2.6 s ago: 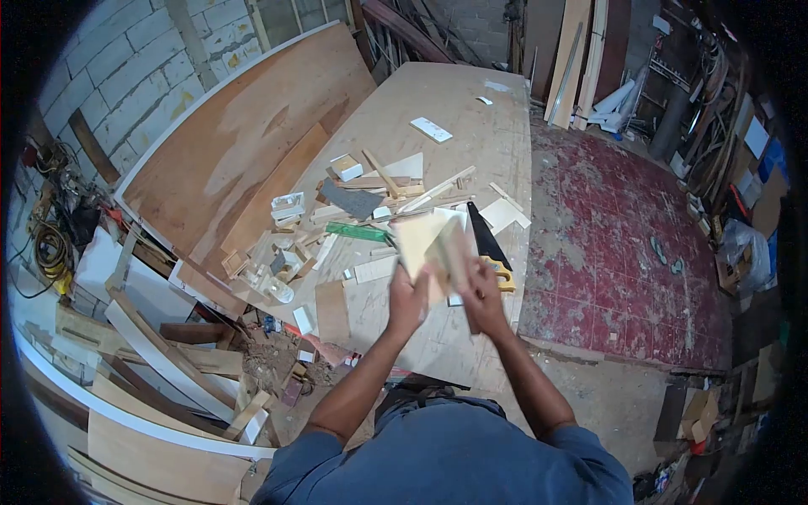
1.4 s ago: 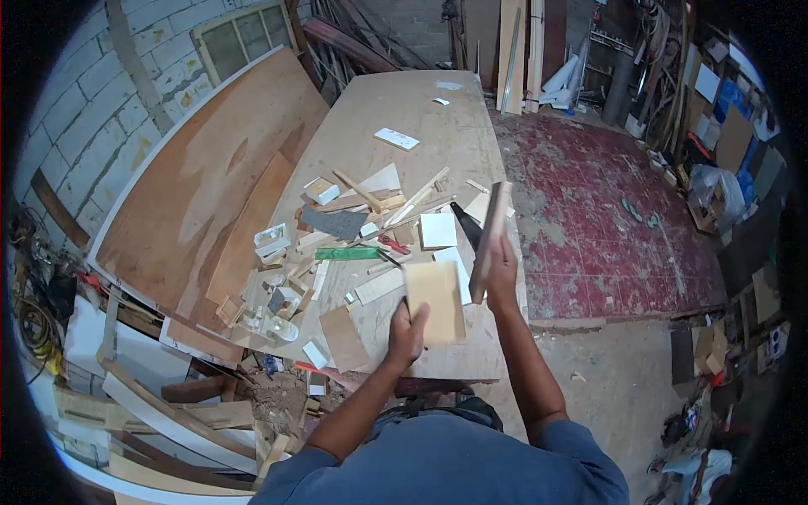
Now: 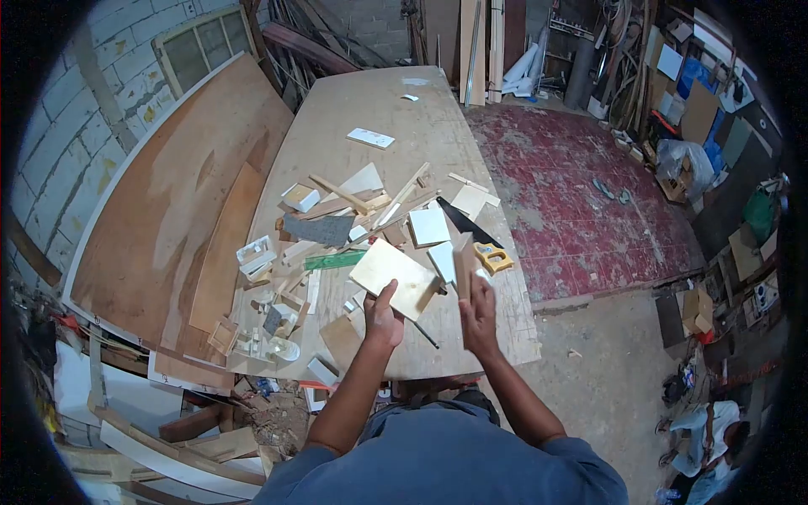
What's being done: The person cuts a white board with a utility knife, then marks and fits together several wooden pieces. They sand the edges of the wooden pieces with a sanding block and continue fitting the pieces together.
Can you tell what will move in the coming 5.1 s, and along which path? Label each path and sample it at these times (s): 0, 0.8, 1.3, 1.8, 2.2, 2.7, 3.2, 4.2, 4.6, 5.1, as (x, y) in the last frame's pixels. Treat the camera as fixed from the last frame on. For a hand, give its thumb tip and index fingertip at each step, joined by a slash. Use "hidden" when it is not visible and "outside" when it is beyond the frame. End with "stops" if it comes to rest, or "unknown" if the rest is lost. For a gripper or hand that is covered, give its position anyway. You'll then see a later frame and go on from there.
small wooden board with one white face: (395, 278) (426, 306) (399, 321) (396, 319) (409, 323) (423, 327) (407, 307) (429, 318) (415, 320) (415, 340)
wooden sanding block with maroon sandpaper: (465, 280) (477, 306) (445, 319) (446, 307) (432, 287) (452, 284) (473, 279) (441, 298) (428, 323) (427, 300)
left hand: (394, 281)/(391, 270) (382, 301)/(411, 294) (384, 320)/(383, 308) (380, 316)/(380, 299) (419, 319)/(417, 301) (417, 325)/(421, 304) (401, 327)/(401, 298) (440, 330)/(416, 298) (422, 316)/(422, 304) (402, 326)/(425, 323)
right hand: (461, 302)/(473, 271) (499, 298)/(466, 289) (448, 330)/(446, 303) (452, 320)/(443, 297) (431, 320)/(441, 283) (446, 308)/(457, 273) (463, 289)/(475, 263) (446, 313)/(435, 299) (423, 320)/(424, 301) (430, 329)/(434, 293)

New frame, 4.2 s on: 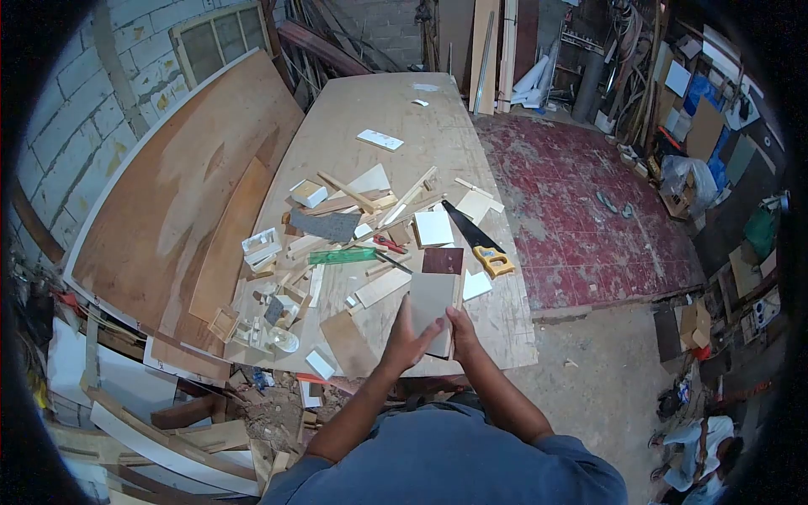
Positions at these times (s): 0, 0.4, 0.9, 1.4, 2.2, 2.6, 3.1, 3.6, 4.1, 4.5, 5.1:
small wooden board with one white face: (431, 311) (417, 313) (416, 333) (402, 329) (405, 297) (448, 272) (499, 281) (481, 297) (497, 307) (508, 319) (477, 305)
wooden sanding block with maroon sandpaper: (443, 293) (430, 317) (430, 292) (430, 303) (445, 299) (483, 274) (515, 255) (503, 274) (513, 274) (514, 258) (511, 267)
left hand: (441, 322)/(419, 291) (424, 308)/(425, 298) (404, 318)/(426, 317) (392, 322)/(410, 314) (425, 314)/(401, 280) (461, 300)/(451, 256) (512, 304)/(503, 266) (494, 293)/(479, 274) (501, 297)/(493, 286) (504, 294)/(490, 284) (463, 279)/(455, 270)
right hand: (447, 307)/(437, 295) (424, 313)/(426, 295) (432, 321)/(437, 286) (428, 317)/(430, 287) (451, 294)/(438, 289) (495, 261)/(471, 270) (529, 243)/(501, 251) (504, 275)/(496, 250) (514, 286)/(508, 253) (520, 287)/(516, 250) (523, 296)/(515, 260)

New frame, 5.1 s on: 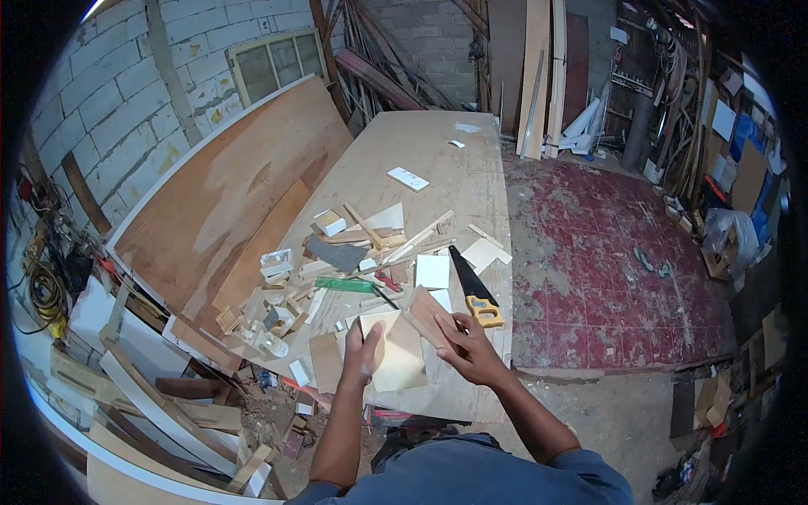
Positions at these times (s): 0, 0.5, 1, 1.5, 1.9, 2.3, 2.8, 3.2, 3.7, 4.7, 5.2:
small wooden board with one white face: (394, 351) (405, 350) (420, 377) (394, 359) (394, 361) (395, 367) (390, 353) (404, 369) (419, 373) (429, 358) (434, 353)
wooden sanding block with maroon sandpaper: (433, 323) (434, 323) (418, 320) (426, 325) (426, 329) (426, 334) (424, 329) (447, 324) (433, 330) (455, 316) (457, 311)
left hand: (381, 324)/(383, 315) (389, 327)/(391, 318) (426, 349)/(423, 330) (397, 336)/(396, 327) (391, 348)/(395, 332) (397, 349)/(397, 331) (382, 328)/(386, 322) (399, 346)/(402, 338) (421, 352)/(417, 337) (423, 335)/(424, 327) (426, 330)/(425, 322)
right hand: (440, 353)/(440, 317) (438, 347)/(435, 312) (433, 349)/(424, 317) (440, 357)/(428, 323) (440, 361)/(429, 327) (445, 362)/(429, 329) (439, 363)/(427, 327) (458, 351)/(447, 319) (442, 359)/(435, 327) (459, 348)/(457, 312) (454, 342)/(458, 304)

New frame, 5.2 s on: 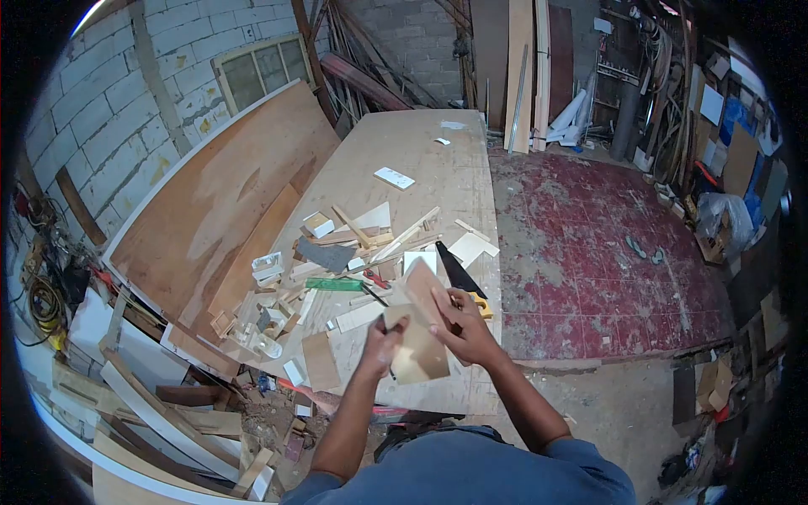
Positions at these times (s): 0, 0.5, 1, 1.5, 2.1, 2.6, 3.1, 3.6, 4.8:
small wooden board with one white face: (415, 343) (425, 344) (423, 340) (410, 333) (382, 314) (394, 323) (390, 329) (323, 384) (374, 357)
wooden sanding block with maroon sandpaper: (433, 300) (443, 308) (443, 303) (427, 285) (425, 330) (437, 317) (423, 308) (455, 373) (437, 373)
left hand: (406, 321)/(406, 313) (405, 319)/(407, 314) (404, 316)/(401, 310) (397, 313)/(393, 305) (358, 313)/(356, 308) (384, 330)/(383, 320) (390, 337)/(389, 329) (323, 391)/(316, 384) (384, 367)/(348, 347)
right hand: (432, 330)/(434, 293) (441, 331)/(439, 298) (438, 318)/(441, 288) (420, 308)/(427, 276) (434, 321)/(422, 317) (436, 316)/(436, 297) (420, 327)/(426, 295) (458, 371)/(453, 367) (447, 386)/(452, 368)

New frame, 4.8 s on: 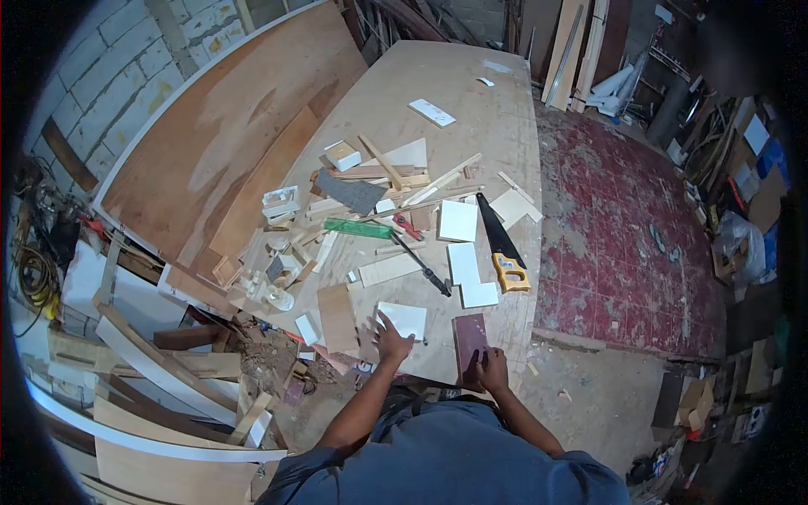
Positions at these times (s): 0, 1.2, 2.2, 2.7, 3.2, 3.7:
thin dark pen: (420, 341) (420, 341) (447, 316) stops
left hand: (414, 336)/(375, 311) (392, 336)/(399, 300) (387, 342)/(389, 304) (394, 347)/(392, 307) (387, 351)/(396, 308) (390, 352)/(399, 309)
right hand: (479, 364)/(486, 345) (441, 373)/(446, 375) (451, 343)/(464, 339) (447, 364)/(488, 337) (443, 368)/(486, 338) unknown

